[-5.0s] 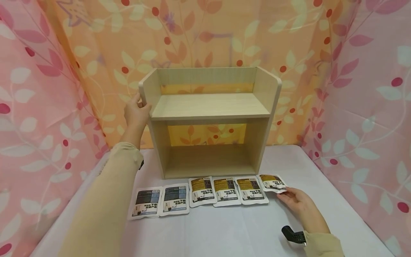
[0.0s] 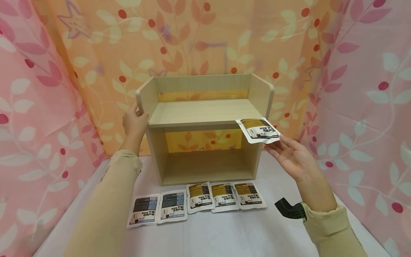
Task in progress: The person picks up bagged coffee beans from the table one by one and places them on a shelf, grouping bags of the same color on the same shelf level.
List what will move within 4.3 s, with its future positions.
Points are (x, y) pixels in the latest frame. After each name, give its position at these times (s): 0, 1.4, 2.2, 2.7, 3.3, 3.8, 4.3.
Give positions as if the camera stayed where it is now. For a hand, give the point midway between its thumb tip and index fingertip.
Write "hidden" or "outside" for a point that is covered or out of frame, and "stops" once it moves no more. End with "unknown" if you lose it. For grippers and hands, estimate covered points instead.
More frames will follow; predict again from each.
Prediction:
yellow and white coffee bag: hidden (253, 121) (252, 117) (249, 115) (246, 113) (245, 111) (245, 109)

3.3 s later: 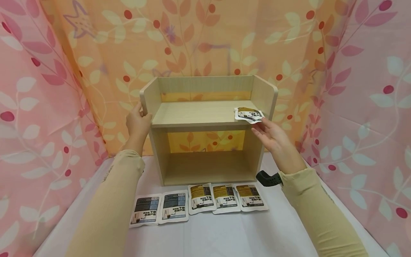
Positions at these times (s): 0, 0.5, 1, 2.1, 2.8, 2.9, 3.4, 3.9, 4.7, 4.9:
right hand: (261, 117) (261, 116) (265, 116) (269, 117) (284, 136) (284, 138) (284, 148) (286, 159) (283, 173) (283, 177)

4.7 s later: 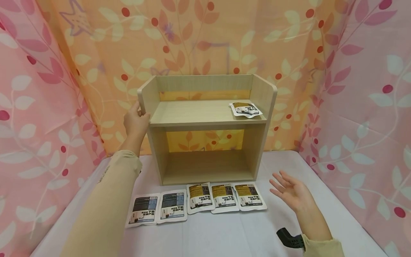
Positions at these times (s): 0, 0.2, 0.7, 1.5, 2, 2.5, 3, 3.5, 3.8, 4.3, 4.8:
right hand: (282, 173) (282, 176) (280, 183) (279, 196) (275, 204) (268, 211) (260, 208) (263, 205) (263, 206) (265, 203) (263, 199)

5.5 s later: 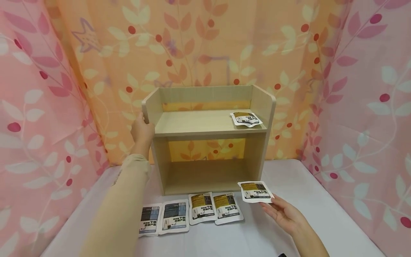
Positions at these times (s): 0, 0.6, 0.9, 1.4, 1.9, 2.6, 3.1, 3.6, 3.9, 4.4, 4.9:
yellow and white coffee bag: (256, 191) (250, 183) (247, 180) (243, 175) (243, 170) (238, 157) (234, 150) (228, 143) (224, 138) (221, 130) (219, 125)
right hand: (269, 196) (266, 188) (264, 187) (260, 181) (260, 177) (257, 163) (252, 155) (245, 149) (242, 144) (236, 134) (232, 128)

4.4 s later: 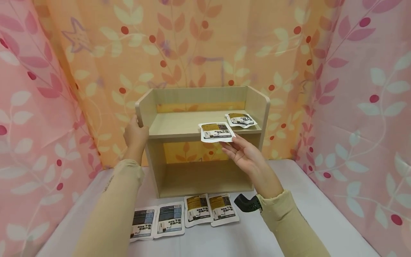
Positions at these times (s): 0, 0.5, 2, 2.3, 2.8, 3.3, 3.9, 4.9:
yellow and white coffee bag: (216, 131) (214, 126) (215, 121) stops
right hand: (231, 135) (227, 129) (225, 128) (227, 128) (231, 130) (240, 140) (249, 157) (256, 181)

